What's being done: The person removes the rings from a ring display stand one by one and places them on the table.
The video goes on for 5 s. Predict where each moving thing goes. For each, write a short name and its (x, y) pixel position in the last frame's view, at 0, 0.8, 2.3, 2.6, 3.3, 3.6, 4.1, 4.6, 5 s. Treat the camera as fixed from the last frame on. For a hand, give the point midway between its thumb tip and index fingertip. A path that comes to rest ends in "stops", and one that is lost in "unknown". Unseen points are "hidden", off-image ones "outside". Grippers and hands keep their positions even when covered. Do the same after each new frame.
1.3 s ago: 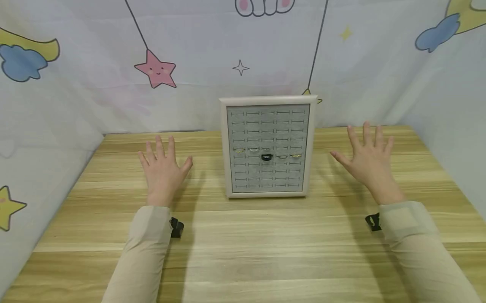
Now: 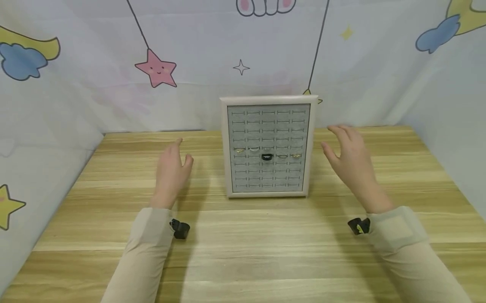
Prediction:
thin gold ring: (297, 155) hidden (295, 156) (295, 156) (317, 141) (332, 140) (338, 158) (337, 165) (337, 165)
left hand: (183, 147) (216, 159) (226, 165) stops
right hand: (320, 136) (287, 152) (289, 157) (292, 156) (312, 142) (327, 139) (334, 155) (333, 163) (333, 162)

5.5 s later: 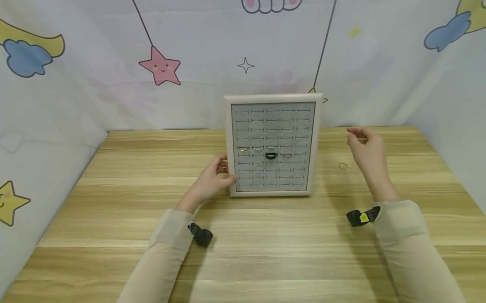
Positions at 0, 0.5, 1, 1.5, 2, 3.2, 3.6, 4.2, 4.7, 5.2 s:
thin dark metal ring: (286, 156) (286, 156) (285, 156) (284, 156) (285, 155) (321, 135) (352, 153) (356, 163) stops
right hand: (342, 132) (312, 132) (281, 154) (279, 158) (282, 157) (316, 133) (342, 144) (351, 161) (350, 162) (350, 144)

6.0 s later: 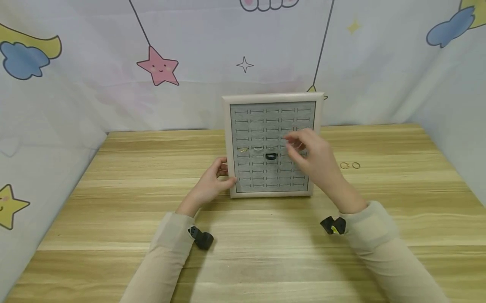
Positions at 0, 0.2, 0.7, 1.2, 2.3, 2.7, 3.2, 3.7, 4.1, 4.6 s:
wide black ring: (271, 157) (271, 157) (270, 156) (270, 157) (272, 156) (276, 153) (297, 139) (335, 134) (333, 159) (332, 169)
right hand: (283, 142) (273, 149) (264, 156) (264, 158) (268, 160) (271, 156) (293, 140) (329, 132) (327, 156) (326, 166)

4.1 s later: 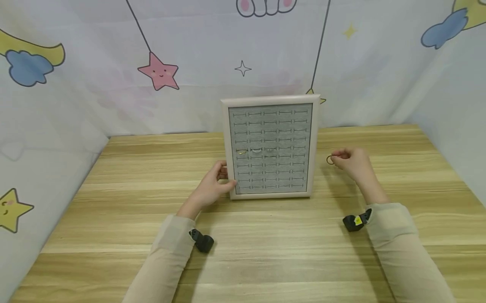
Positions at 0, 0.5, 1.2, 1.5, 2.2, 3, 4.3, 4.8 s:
wide black ring: (331, 160) (330, 170) stops
right hand: (325, 157) (325, 167) (326, 167) (327, 158) (313, 131) (271, 145) (262, 152) (263, 153)

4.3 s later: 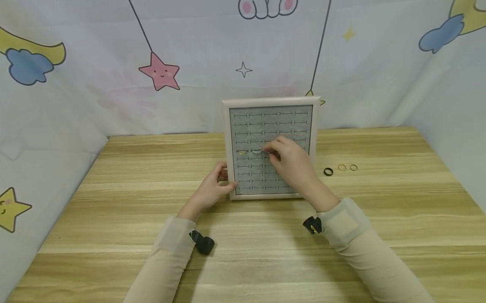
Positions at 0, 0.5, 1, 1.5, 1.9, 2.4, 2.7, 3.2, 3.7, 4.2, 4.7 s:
thin silver ring: (267, 151) (267, 152) (268, 152) (270, 150) (282, 141) (311, 129) (335, 128) (340, 153) (337, 162) (336, 168) (334, 166)
right hand: (262, 152) (263, 153) (265, 153) (268, 151) (280, 142) (306, 128) (330, 126) (333, 149) (332, 161) (330, 165) (329, 165)

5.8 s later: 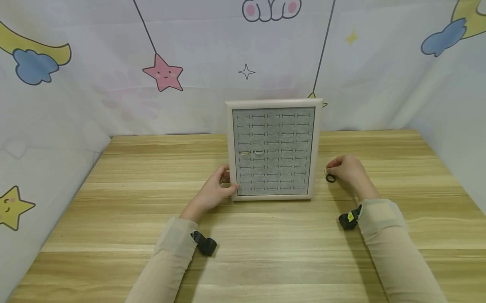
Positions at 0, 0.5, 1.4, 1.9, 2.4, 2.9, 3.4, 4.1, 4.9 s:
bright silver ring: (259, 153) (259, 153) (259, 153) (258, 154) (259, 154) (275, 149) (324, 147) (341, 185) (342, 187)
right hand: (321, 168) (325, 140) (263, 149) (254, 155) (256, 156) (272, 149) (319, 145) (334, 183) (334, 151)

